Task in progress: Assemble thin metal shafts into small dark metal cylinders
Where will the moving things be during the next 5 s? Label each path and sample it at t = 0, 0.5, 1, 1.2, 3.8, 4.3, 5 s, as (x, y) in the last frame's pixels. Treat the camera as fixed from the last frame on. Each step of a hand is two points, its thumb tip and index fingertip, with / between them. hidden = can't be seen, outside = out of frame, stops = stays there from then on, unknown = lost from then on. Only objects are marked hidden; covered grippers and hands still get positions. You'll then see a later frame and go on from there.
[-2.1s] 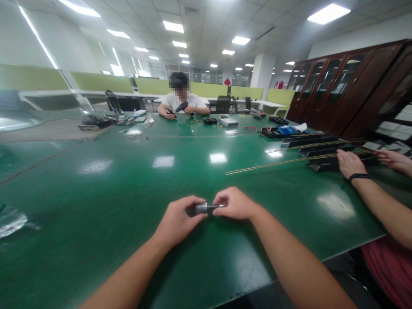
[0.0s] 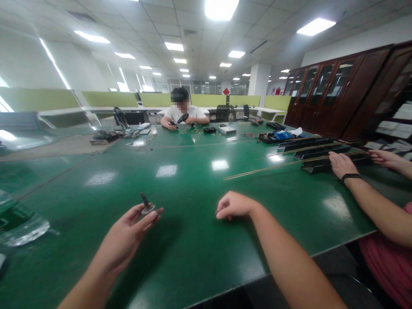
dark metal cylinder with shaft: (148, 209) (108, 237) outside hidden (125, 221) (207, 211) (209, 215)
right hand: (217, 221)/(218, 217) (219, 227)/(218, 222) (219, 226)/(218, 224) (218, 228)/(220, 226) (216, 228)/(216, 225) (215, 217)/(219, 219) (219, 225)/(224, 221)

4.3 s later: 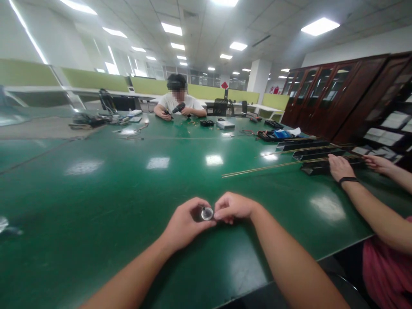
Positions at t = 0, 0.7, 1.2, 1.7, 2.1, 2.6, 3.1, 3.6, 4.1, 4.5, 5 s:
dark metal cylinder with shaft: (207, 214) (209, 218) (209, 219) (209, 218) (202, 214) (202, 211) (202, 209) (202, 209) (201, 209) stops
left hand: (216, 221)/(211, 210) (220, 228)/(211, 220) (219, 227)/(212, 219) (216, 228)/(214, 218) (210, 219)/(211, 209) (205, 215)/(209, 206) (208, 214)/(206, 205) (207, 214)/(206, 205) stops
right hand: (214, 219)/(218, 221) (218, 228)/(222, 223) (218, 229)/(216, 224) (215, 222)/(219, 224) (219, 226)/(213, 213) (214, 224)/(209, 209) (213, 212)/(208, 207) (212, 214)/(209, 211) (213, 214)/(212, 211) (214, 214)/(213, 210) (216, 212)/(216, 208)

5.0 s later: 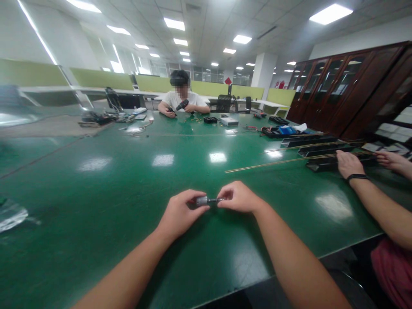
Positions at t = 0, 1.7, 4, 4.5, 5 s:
right hand: (219, 206)/(218, 203) (222, 220)/(220, 216) (218, 226)/(215, 221) stops

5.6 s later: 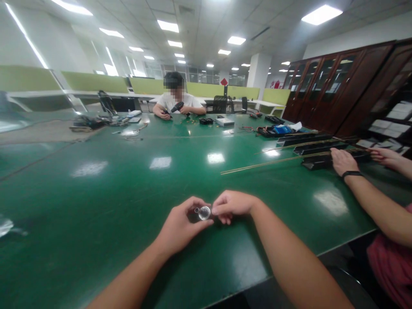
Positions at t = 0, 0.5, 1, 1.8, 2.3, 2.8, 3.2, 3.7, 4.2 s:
dark metal cylinder with shaft: (203, 213) (204, 212) (204, 214) (203, 214) (200, 213) (200, 211) (200, 211) (198, 210) (196, 208)
left hand: (212, 220)/(209, 210) (214, 221)/(205, 216) (211, 219)/(208, 210) (208, 220)/(209, 209) (207, 218)/(208, 208) (207, 216)/(207, 206) (207, 215)/(208, 206) (204, 214)/(205, 205) (203, 214)/(204, 203)
right hand: (210, 216)/(217, 222) (209, 212)/(217, 224) (209, 217)/(216, 224) (210, 198)/(214, 211) (209, 195)/(211, 206) (211, 213)/(208, 209) (210, 215)/(209, 212) (212, 213)/(210, 209) (213, 212)/(213, 208)

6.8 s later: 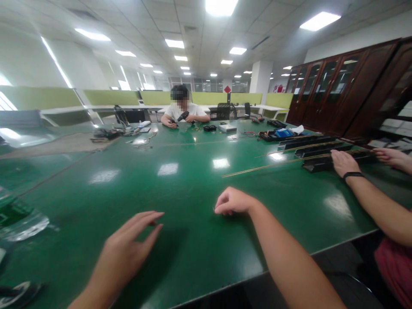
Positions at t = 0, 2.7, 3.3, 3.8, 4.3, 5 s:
dark metal cylinder with shaft: (17, 294) hidden (199, 203) (199, 209) (202, 209) (194, 199)
right hand: (216, 214)/(216, 213) (217, 221)/(218, 218) (218, 220)/(221, 218) (214, 224)/(213, 215) (208, 223)/(209, 215) (207, 222)/(209, 214)

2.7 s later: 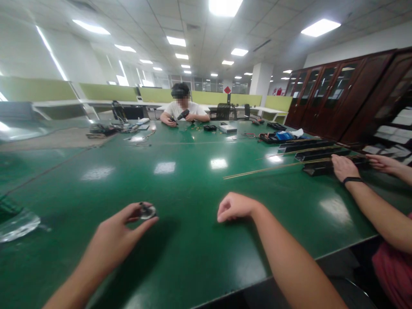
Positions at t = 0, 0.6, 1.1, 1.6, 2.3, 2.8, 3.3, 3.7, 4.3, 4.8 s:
right hand: (219, 224)/(219, 220) (220, 223)/(222, 221) (215, 226)/(215, 217) (209, 226)/(211, 217) (209, 225)/(210, 216) (216, 213)/(212, 208) (213, 218)/(208, 206) (211, 216)/(207, 209) (208, 218)/(207, 214) (210, 217)/(209, 214)

